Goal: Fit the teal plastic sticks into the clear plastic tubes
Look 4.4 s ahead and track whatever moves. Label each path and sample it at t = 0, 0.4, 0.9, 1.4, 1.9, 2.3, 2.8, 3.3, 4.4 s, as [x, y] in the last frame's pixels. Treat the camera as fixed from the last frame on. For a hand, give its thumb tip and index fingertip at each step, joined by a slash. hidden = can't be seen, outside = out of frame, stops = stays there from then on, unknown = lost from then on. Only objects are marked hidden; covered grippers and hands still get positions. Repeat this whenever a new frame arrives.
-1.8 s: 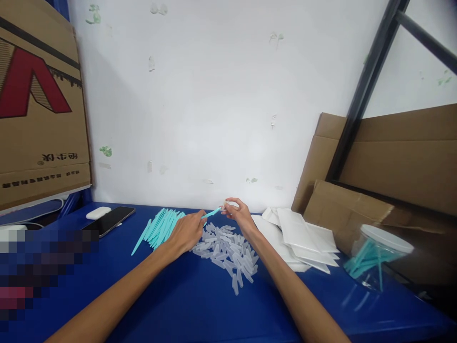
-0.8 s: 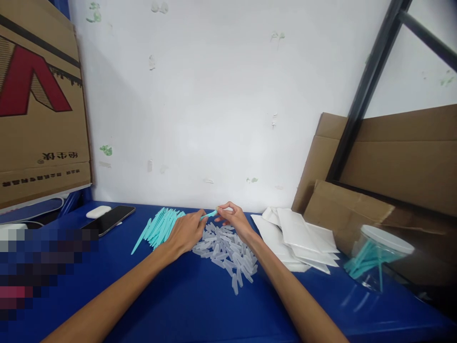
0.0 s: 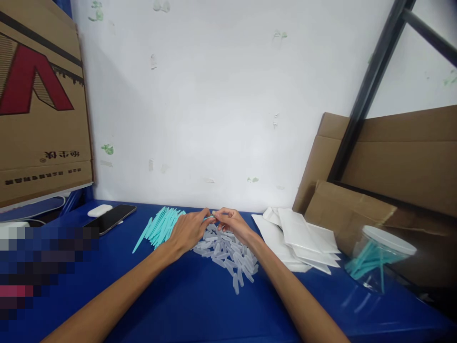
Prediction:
teal plastic stick: [208, 219] [208, 219] [208, 219] [209, 219] [208, 220] [208, 220] [208, 220] [208, 220] [247, 219]
clear plastic tube: [220, 214] [219, 214] [219, 215] [220, 215] [220, 215] [220, 214] [220, 215] [220, 215] [252, 201]
left hand: [212, 218]/[208, 220] [211, 219]/[207, 222] [210, 220]/[210, 220] [211, 219]/[210, 220] [210, 221]/[211, 219] [206, 221]/[210, 219] [210, 222]/[210, 221] [210, 223]/[211, 220] [198, 226]/[196, 228]
right hand: [217, 214]/[215, 218] [215, 214]/[215, 218] [215, 213]/[215, 218] [215, 213]/[215, 218] [216, 212]/[216, 217] [215, 213]/[215, 217] [216, 212]/[215, 218] [216, 211]/[216, 218] [252, 192]/[251, 197]

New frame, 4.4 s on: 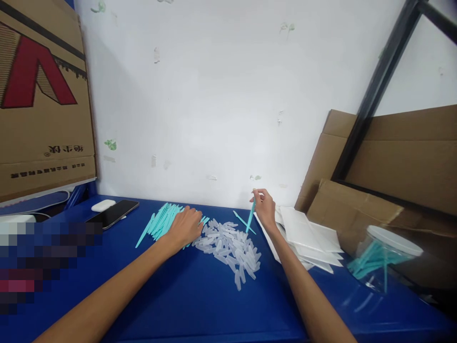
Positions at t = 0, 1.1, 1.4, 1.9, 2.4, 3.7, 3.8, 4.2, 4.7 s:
teal plastic stick: [251, 215] [256, 234] stops
teal plastic stick: hidden hidden [197, 221] [199, 218] [208, 212] [213, 211] [213, 211] [212, 215] [211, 215]
clear plastic tube: hidden hidden hidden [236, 222] [230, 213] [232, 204] [231, 205] [225, 210] [226, 211]
left hand: [200, 222]/[198, 224] [197, 224]/[196, 228] [197, 225]/[195, 228] [199, 219]/[196, 222] [195, 218]/[202, 216] [207, 213]/[209, 215] [208, 214]/[210, 215] stops
right hand: [254, 190]/[253, 194] [234, 224]/[234, 223] [233, 224]/[235, 224] [233, 225]/[234, 225] [230, 214]/[229, 215] [232, 202]/[229, 205] [230, 203]/[227, 206] [225, 207]/[221, 210] [225, 207]/[220, 211]

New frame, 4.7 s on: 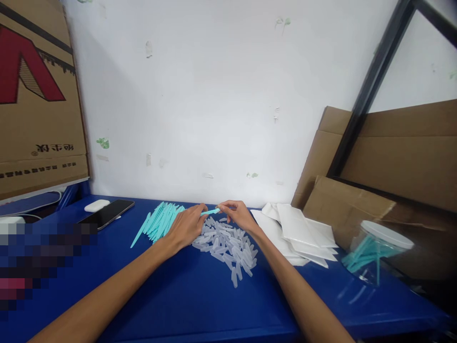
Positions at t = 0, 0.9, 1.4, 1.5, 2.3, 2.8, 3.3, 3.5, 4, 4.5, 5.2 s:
teal plastic stick: [207, 213] [207, 214] [210, 214] [213, 212] [244, 209] hidden hidden hidden hidden hidden hidden
clear plastic tube: [222, 209] [221, 211] [223, 211] [225, 209] [242, 193] hidden hidden hidden hidden hidden hidden
teal plastic stick: hidden hidden hidden hidden [197, 225] [198, 223] [201, 214] [203, 212] [206, 211] [206, 213] [207, 215]
clear plastic tube: hidden hidden hidden hidden hidden hidden [228, 220] [226, 219] [226, 206] [226, 208] [222, 209]
left hand: [207, 214]/[207, 213] [206, 215]/[206, 216] [210, 215]/[209, 215] [209, 215]/[209, 213] [198, 226]/[194, 229] [196, 224]/[194, 229] [200, 215]/[198, 218] [203, 213]/[200, 215] [204, 210]/[202, 213] [206, 213]/[204, 213] [208, 214]/[205, 216]
right hand: [221, 205]/[217, 209] [219, 208]/[216, 212] [215, 213]/[212, 216] [218, 210]/[216, 212] [240, 193]/[240, 193] [231, 217]/[231, 214] [226, 221]/[227, 221] [226, 219]/[228, 221] [228, 205]/[223, 205] [223, 210]/[224, 209] [222, 206]/[218, 210]

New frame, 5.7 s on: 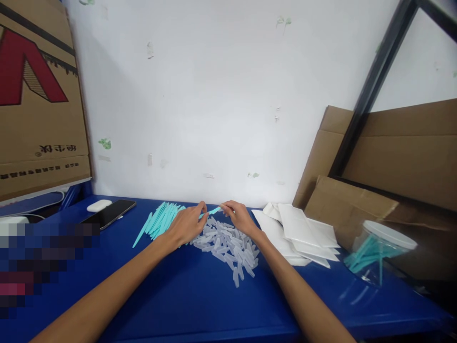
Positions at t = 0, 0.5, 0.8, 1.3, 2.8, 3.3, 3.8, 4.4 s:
teal plastic stick: [208, 213] [210, 215] [208, 217] [220, 207] [236, 218] hidden hidden hidden
clear plastic tube: [223, 209] [224, 208] [221, 213] [233, 204] [229, 207] hidden hidden hidden
teal plastic stick: hidden hidden hidden hidden [198, 225] [198, 225] [202, 213] [208, 213]
clear plastic tube: hidden hidden hidden hidden hidden [233, 223] [229, 209] [227, 208]
left hand: [208, 213]/[206, 214] [211, 215]/[209, 215] [211, 217]/[209, 217] [203, 215]/[204, 210] [198, 225]/[195, 229] [196, 226]/[195, 229] [200, 213]/[198, 217] [203, 211]/[206, 215]
right hand: [222, 206]/[220, 212] [224, 203]/[219, 202] [218, 208]/[214, 209] [236, 199]/[233, 202] [230, 211]/[226, 201] [229, 224]/[230, 224] [230, 212]/[229, 213] [226, 211]/[226, 209]

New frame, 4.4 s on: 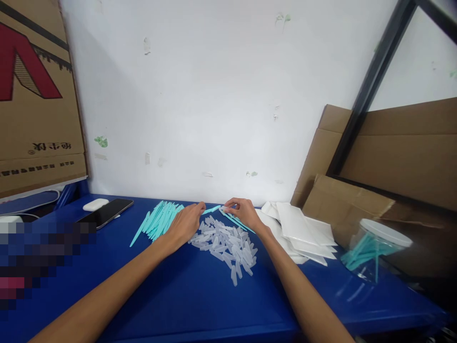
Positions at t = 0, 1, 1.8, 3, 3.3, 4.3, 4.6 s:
teal plastic stick: [206, 212] [209, 219] [209, 216] [239, 215] [237, 221] hidden hidden
clear plastic tube: [225, 207] [222, 219] [222, 213] [229, 205] [228, 214] hidden hidden
left hand: [201, 210]/[204, 214] [203, 216]/[206, 220] [209, 213]/[211, 216] [202, 212]/[203, 216] [202, 214]/[203, 218] [191, 224]/[189, 225] [191, 224]/[191, 227]
right hand: [224, 210]/[225, 208] [217, 222]/[218, 220] [221, 213]/[219, 212] [229, 205]/[227, 204] [231, 214]/[228, 214] [236, 217]/[237, 214] [223, 216]/[224, 217]

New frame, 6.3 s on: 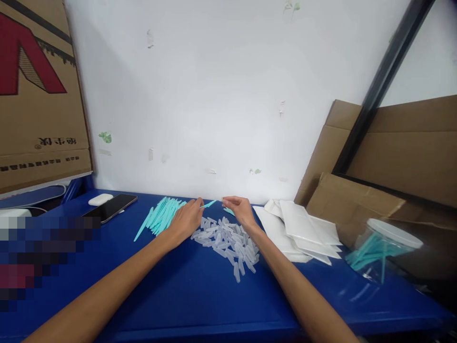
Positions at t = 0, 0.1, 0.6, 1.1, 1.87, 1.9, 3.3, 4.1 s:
teal plastic stick: [204, 207] [204, 207] [207, 209] [208, 208] [206, 211] [206, 211] [206, 211] [237, 193]
clear plastic tube: [225, 202] [224, 202] [224, 202] [224, 202] [221, 206] [221, 206] [218, 208] [247, 185]
right hand: [223, 200]/[223, 200] [224, 199]/[222, 201] [224, 199]/[221, 201] [224, 200]/[220, 201] [218, 204]/[216, 203] [218, 204]/[216, 203] [215, 205]/[211, 200] [243, 187]/[245, 188]

